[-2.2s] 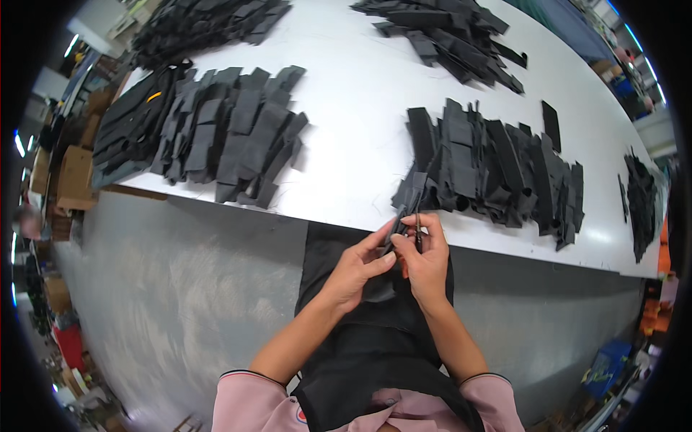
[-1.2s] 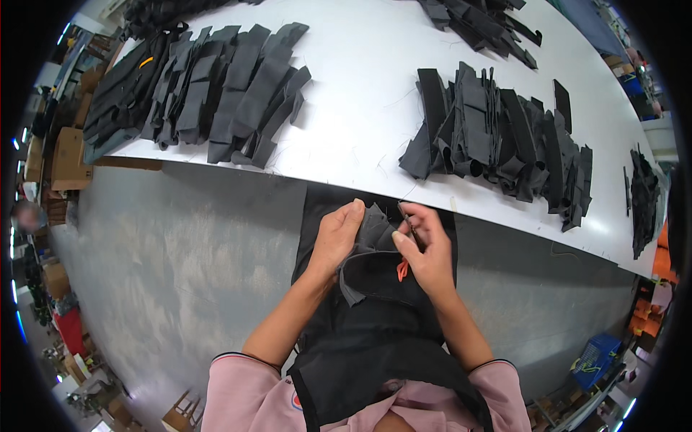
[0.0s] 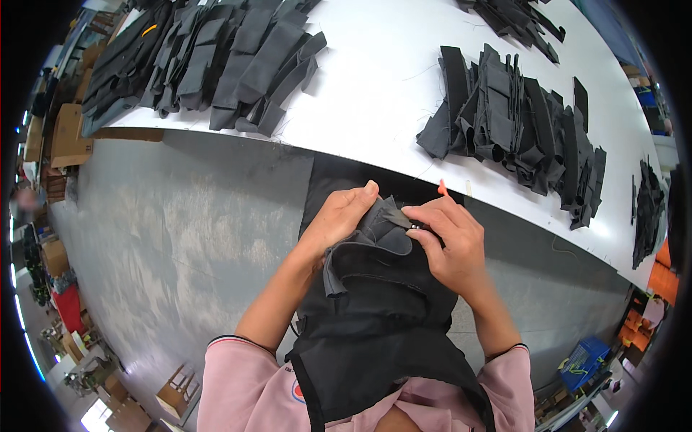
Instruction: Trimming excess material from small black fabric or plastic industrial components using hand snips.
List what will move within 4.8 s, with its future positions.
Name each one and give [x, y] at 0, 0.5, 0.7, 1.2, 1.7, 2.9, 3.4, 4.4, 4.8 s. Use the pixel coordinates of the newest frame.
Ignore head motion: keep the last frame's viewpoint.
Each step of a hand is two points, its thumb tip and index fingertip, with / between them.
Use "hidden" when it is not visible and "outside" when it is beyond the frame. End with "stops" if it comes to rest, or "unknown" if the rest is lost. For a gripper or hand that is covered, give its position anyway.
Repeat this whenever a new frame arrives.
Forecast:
dark grey sewn fabric strap: [370, 232] [369, 238] [370, 239] [373, 241] [374, 242] [389, 206] [378, 188] [372, 176] [374, 185]
black thread snips with orange cord: [410, 224] [400, 235] [397, 237] [407, 236] [401, 238] [411, 240] [421, 229] [406, 209] [403, 250]
left hand: [372, 180]/[380, 211] [382, 190]/[386, 223] [384, 191]/[386, 224] [391, 193]/[390, 226] [393, 193]/[391, 228] [383, 201]/[381, 187] [385, 224]/[375, 182] [381, 188]/[388, 176] [349, 168]/[389, 169]
right hand: [415, 227]/[415, 209] [415, 237]/[407, 228] [413, 241]/[404, 230] [428, 236]/[415, 228] [414, 245]/[408, 231] [405, 240]/[401, 220] [418, 237]/[421, 215] [395, 215]/[403, 195] [400, 253]/[406, 235]

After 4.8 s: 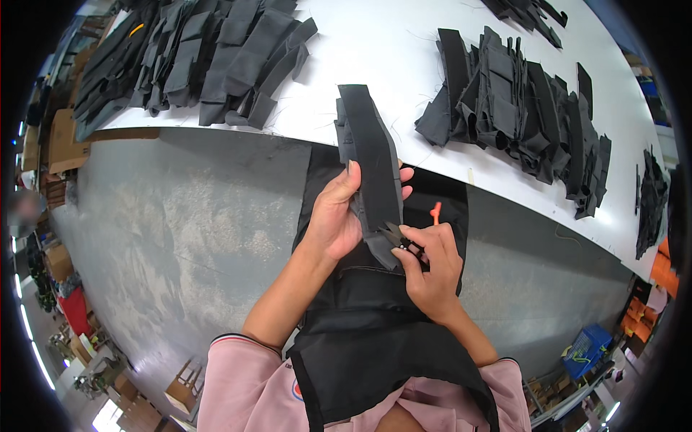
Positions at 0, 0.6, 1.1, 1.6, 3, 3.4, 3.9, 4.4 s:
dark grey sewn fabric strap: [372, 175] [373, 175] [375, 172] [374, 175] [367, 183] [353, 180] [360, 181] [361, 182]
black thread snips with orange cord: [404, 243] [389, 244] [395, 214] [399, 218] [400, 225] [375, 229] [364, 235] [365, 238]
left hand: [346, 158]/[388, 158] [350, 163]/[390, 163] [358, 173]/[390, 164] [356, 176]/[380, 172] [349, 185]/[366, 186] [360, 193]/[358, 212] [367, 194]/[368, 216] [367, 195]/[372, 219]
right hand: [401, 246]/[407, 228] [391, 251]/[392, 235] [399, 220]/[399, 202] [406, 223]/[407, 206] [402, 232]/[403, 217] [372, 237]/[374, 219] [363, 239]/[364, 221] [362, 242]/[363, 224]

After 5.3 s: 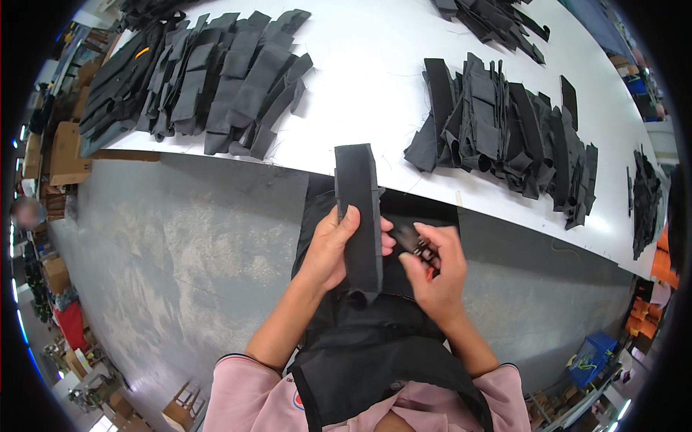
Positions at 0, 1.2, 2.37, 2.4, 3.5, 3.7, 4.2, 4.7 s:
dark grey sewn fabric strap: [360, 224] [370, 238] [384, 247] [385, 253] [375, 264] [372, 269] stops
black thread snips with orange cord: [418, 245] [414, 224] [433, 198] [436, 203] [433, 224] [429, 229] [431, 234] [433, 235]
left hand: [352, 204]/[376, 202] [377, 222]/[381, 225] [391, 247]/[391, 214] [389, 246]/[391, 208] [385, 241]/[400, 223] [383, 247]/[400, 235] [385, 248]/[401, 237] [386, 258]/[402, 235]
right hand: [403, 255]/[419, 225] [413, 232]/[418, 212] [407, 211]/[412, 198] [409, 209]/[409, 202] [437, 235]/[436, 216] [438, 236]/[429, 218] [435, 242]/[431, 225] [436, 239]/[436, 223]

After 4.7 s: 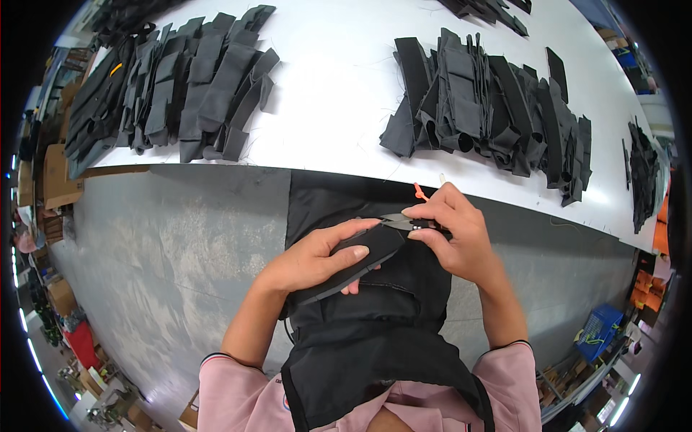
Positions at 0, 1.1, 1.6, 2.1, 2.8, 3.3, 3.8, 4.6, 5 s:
dark grey sewn fabric strap: [351, 265] [351, 233] [350, 241] [352, 239] [356, 237] [356, 237] [354, 226] [344, 218] [341, 220]
black thread snips with orange cord: [413, 224] [385, 173] [380, 220] [374, 225] [380, 253] [377, 212] [363, 243] [376, 239] [401, 221]
left hand: [364, 252]/[381, 226] [365, 228]/[368, 212] [358, 227]/[359, 213] unknown
right hand: [417, 228]/[414, 211] [364, 192]/[367, 182] [383, 229]/[387, 212] [378, 236]/[378, 216] [374, 248]/[373, 237] [368, 218]/[371, 199] [369, 252]/[368, 236] [377, 244]/[379, 231] [399, 227]/[403, 212]

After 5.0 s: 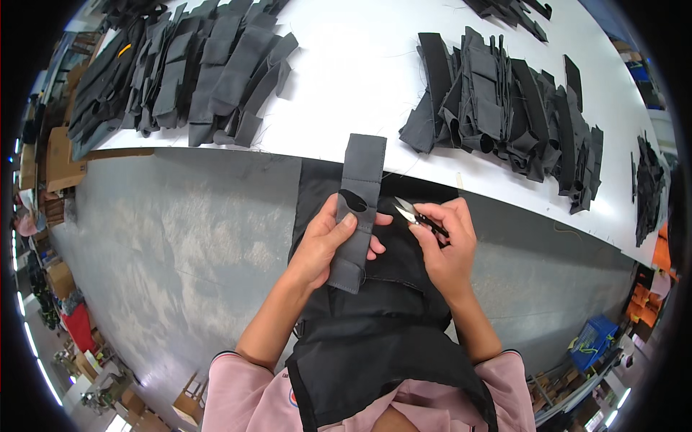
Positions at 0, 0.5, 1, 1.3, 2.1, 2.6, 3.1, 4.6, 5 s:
dark grey sewn fabric strap: [357, 213] [362, 216] [372, 219] [375, 219] [353, 198] [329, 176] [335, 176] [341, 177] [351, 177]
black thread snips with orange cord: [418, 218] [403, 206] [397, 208] [390, 208] [411, 185] [384, 254] [370, 257] [402, 268] [385, 236]
left hand: [356, 210]/[366, 202] [363, 220]/[368, 196] [369, 227]/[368, 193] [373, 229]/[369, 196] [353, 191]/[364, 183] [319, 161]/[334, 164] [323, 163]/[341, 165] [339, 157]/[346, 158] [350, 167]/[349, 153]
right hand: [416, 224]/[421, 209] [403, 211]/[408, 196] [397, 214]/[401, 197] [399, 215]/[393, 197] [409, 195]/[413, 182] [383, 259]/[384, 244] [373, 262]/[373, 246] [373, 268]/[371, 249] [376, 234]/[380, 228]

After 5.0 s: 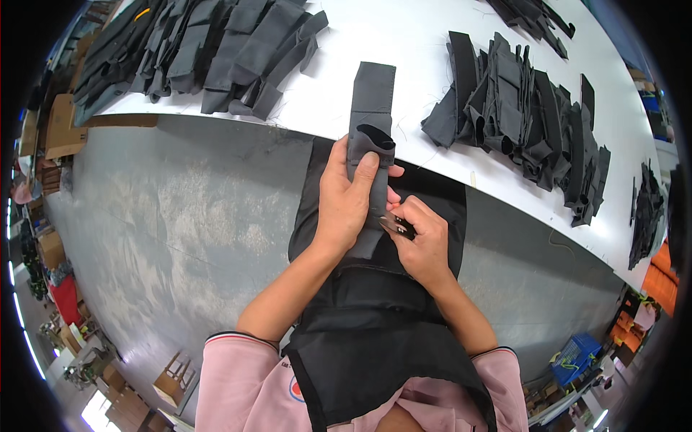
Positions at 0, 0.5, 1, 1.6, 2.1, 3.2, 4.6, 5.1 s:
dark grey sewn fabric strap: [371, 161] [381, 168] [363, 167] [372, 175] [372, 176] [377, 187] [377, 179] [376, 190]
black thread snips with orange cord: [398, 226] [411, 212] [412, 232] [403, 241] [400, 238] [399, 252] [382, 243] [422, 247]
left hand: [374, 151]/[370, 137] [381, 164]/[377, 141] [360, 151]/[370, 156] [366, 156]/[378, 165] [373, 162]/[380, 163] [380, 176]/[386, 168] [369, 170]/[385, 173] [367, 177]/[382, 170]
right hand: [389, 222]/[394, 217] [389, 218]/[397, 226] [401, 240]/[414, 219] [392, 248]/[402, 227] [401, 248]/[407, 232] [400, 260]/[403, 242] [387, 249]/[386, 237] [409, 239]/[411, 208]

